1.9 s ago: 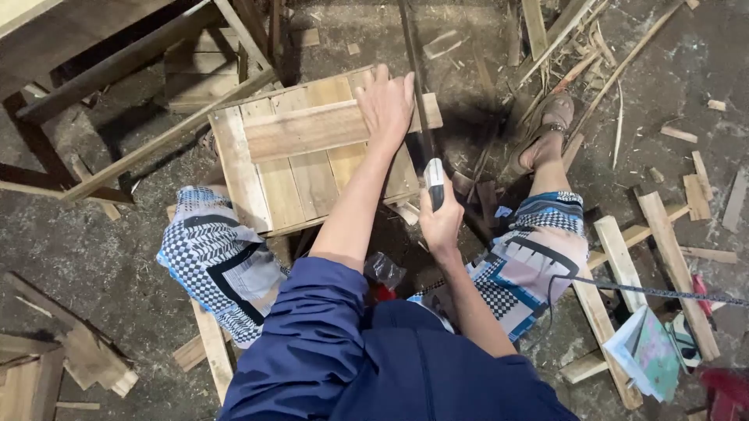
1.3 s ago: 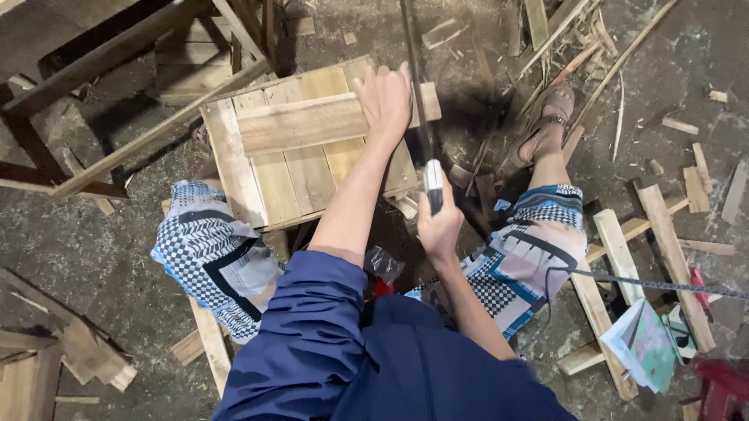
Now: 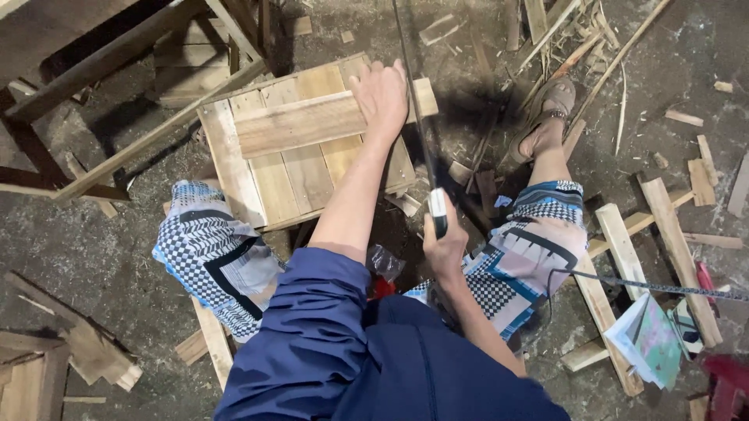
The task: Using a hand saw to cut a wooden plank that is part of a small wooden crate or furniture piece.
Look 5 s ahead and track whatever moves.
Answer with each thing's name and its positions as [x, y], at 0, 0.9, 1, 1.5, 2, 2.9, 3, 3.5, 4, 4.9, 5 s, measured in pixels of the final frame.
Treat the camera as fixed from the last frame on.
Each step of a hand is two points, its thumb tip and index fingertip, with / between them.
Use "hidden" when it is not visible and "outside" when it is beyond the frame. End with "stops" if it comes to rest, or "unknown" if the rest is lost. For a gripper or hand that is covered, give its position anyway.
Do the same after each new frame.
hand saw with black and white handle: [421, 124] [420, 129] [421, 131] [421, 129] [421, 130] [424, 131] [423, 130] [423, 120] [423, 116] [421, 102] [422, 103]
right hand: [430, 221]/[446, 190] [427, 227]/[447, 193] [428, 229]/[447, 197] [429, 229]/[446, 196] [426, 226]/[443, 195] [426, 224]/[441, 200] [425, 224]/[440, 202] [425, 208]/[441, 183] [424, 202]/[442, 178] [425, 192]/[443, 163] [426, 194]/[443, 166]

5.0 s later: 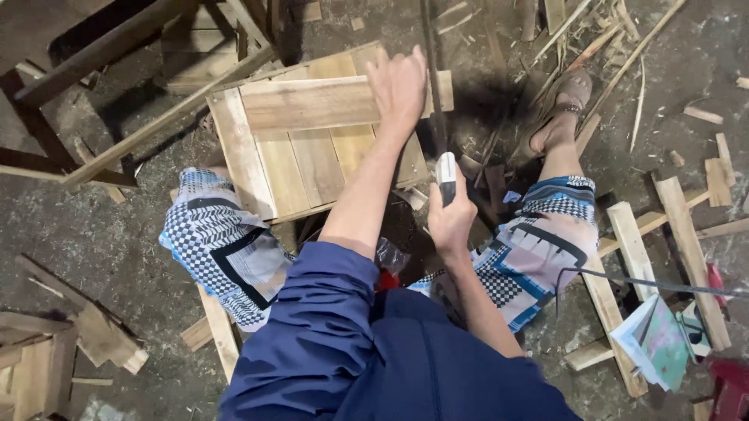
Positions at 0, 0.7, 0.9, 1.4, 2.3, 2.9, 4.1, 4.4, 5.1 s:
hand saw with black and white handle: [435, 96] [437, 102] [438, 102] [439, 133] [432, 93] [431, 84] [439, 132] [438, 119] [441, 145]
left hand: [418, 54]/[415, 87] [414, 53]/[409, 86] [414, 53]/[410, 88] [419, 54]/[408, 81] [411, 48]/[402, 72] [411, 52]/[407, 86] [415, 52]/[402, 64] stops
right hand: [435, 189]/[454, 161] [439, 197]/[457, 169] [441, 195]/[460, 169] [443, 228]/[463, 203] [437, 179]/[452, 153] [432, 177]/[449, 148] [438, 224]/[457, 197] [438, 202]/[458, 178] [442, 238]/[457, 215]

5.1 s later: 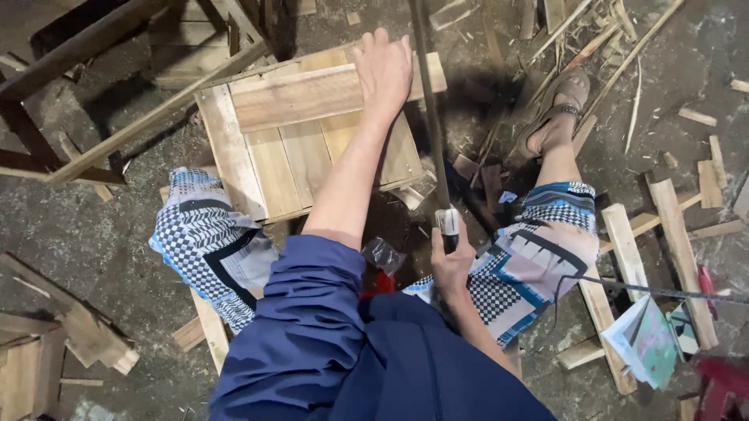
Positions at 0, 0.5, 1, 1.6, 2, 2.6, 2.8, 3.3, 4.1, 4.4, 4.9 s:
hand saw with black and white handle: [435, 138] [433, 123] [431, 95] [430, 94] [435, 118] [435, 122] [434, 122] [430, 88] [431, 78] [435, 119] [431, 122]
right hand: [437, 233]/[451, 210] [435, 215]/[453, 190] [432, 179]/[446, 155] [432, 185]/[446, 156] [442, 206]/[456, 183] [438, 215]/[452, 185] [435, 215]/[451, 185] [434, 175]/[451, 144] [433, 161]/[451, 134] [441, 215]/[458, 184] [435, 218]/[453, 186]

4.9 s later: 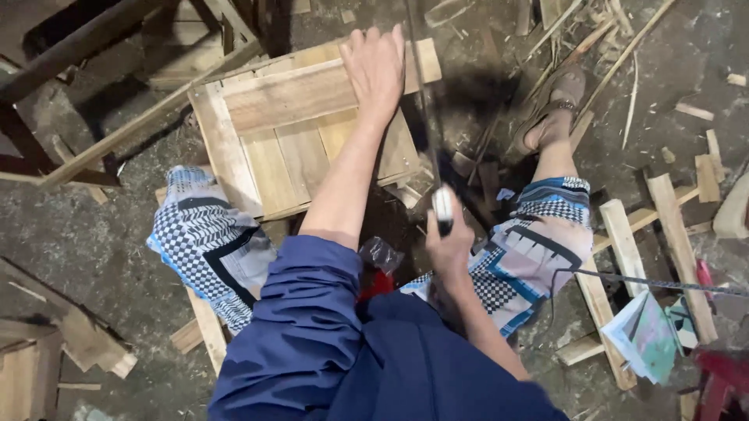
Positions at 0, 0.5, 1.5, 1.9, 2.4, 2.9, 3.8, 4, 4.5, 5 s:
hand saw with black and white handle: [427, 123] [432, 113] [426, 125] [428, 124] [430, 122] [429, 107] [430, 104] [431, 107] [431, 111] [430, 118]
light wooden plank: [334, 87] [337, 88] [337, 136] [339, 134] [343, 130] [337, 127] [337, 128] [338, 129] [338, 129] [344, 126]
left hand: [400, 30]/[387, 51] [401, 28]/[389, 52] [392, 160]/[387, 99] [389, 151]/[390, 96] [393, 143]/[396, 95] [251, 114]/[232, 108] [263, 137]/[243, 121] [261, 136]/[243, 122] [267, 140]/[247, 122] [406, 72]/[398, 75]
right hand: [432, 218]/[449, 187] [438, 203]/[453, 176] [427, 214]/[446, 189] [430, 215]/[448, 192] [433, 214]/[450, 191] [428, 212]/[448, 190] [428, 217]/[446, 194] [428, 219]/[447, 196] [425, 220]/[446, 198] [423, 213]/[444, 190]

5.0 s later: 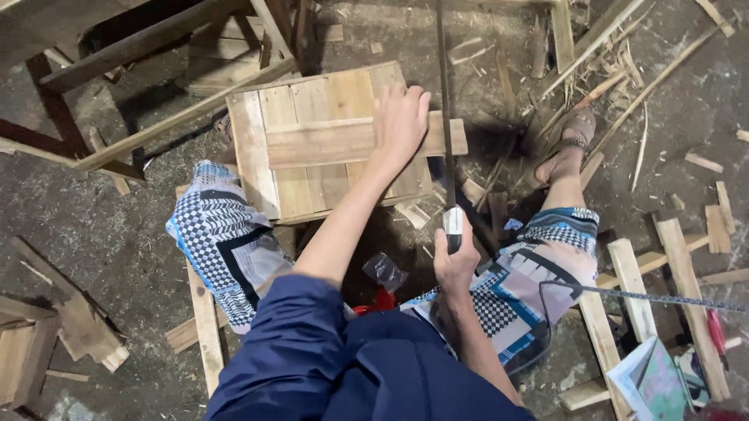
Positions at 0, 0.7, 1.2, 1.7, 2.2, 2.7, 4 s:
left hand: [429, 95]/[421, 97] [434, 101]/[421, 115] [437, 101]/[422, 116] [432, 96]/[418, 110] [425, 87]/[413, 104] [423, 85]/[415, 96] [422, 84]/[412, 104]
right hand: [436, 227]/[457, 206] [435, 225]/[453, 207] [439, 228]/[458, 207] [440, 221]/[458, 202] [442, 214]/[457, 188] [437, 227]/[457, 202] [443, 240]/[459, 217]

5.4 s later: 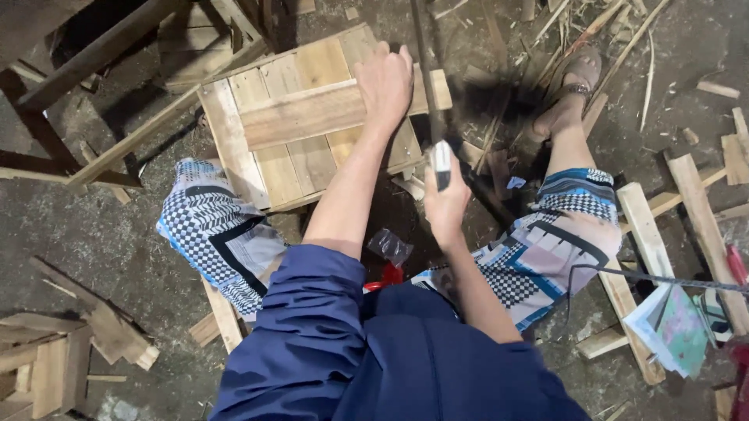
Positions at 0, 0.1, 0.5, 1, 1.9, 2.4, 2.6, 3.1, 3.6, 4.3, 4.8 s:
hand saw with black and white handle: [429, 89] [430, 106] [429, 100] [433, 128] [435, 144] [438, 140] [441, 137] [446, 137] [446, 136] [446, 130] [443, 126]
light wooden plank: [346, 109] [346, 110] [345, 108] [346, 105] [347, 101] [347, 102] [349, 100] [356, 97] [354, 100] [354, 104] [350, 105]
left hand: [404, 51]/[396, 75] [403, 52]/[393, 77] [405, 51]/[395, 73] [406, 48]/[396, 64] [407, 46]/[399, 69] [411, 44]/[399, 64] [417, 47]/[403, 48] [269, 74]/[265, 75] [253, 100]/[250, 90] [249, 116]/[246, 108] [411, 32]/[407, 37]
right hand: [430, 174]/[447, 147] [428, 194]/[446, 166] [428, 188]/[446, 157] [426, 215]/[447, 187] [431, 236]/[449, 208] [432, 229]/[449, 200] [435, 229]/[453, 198] [438, 233]/[455, 201] [442, 231]/[456, 199] [446, 221]/[462, 194] [448, 223]/[462, 189]

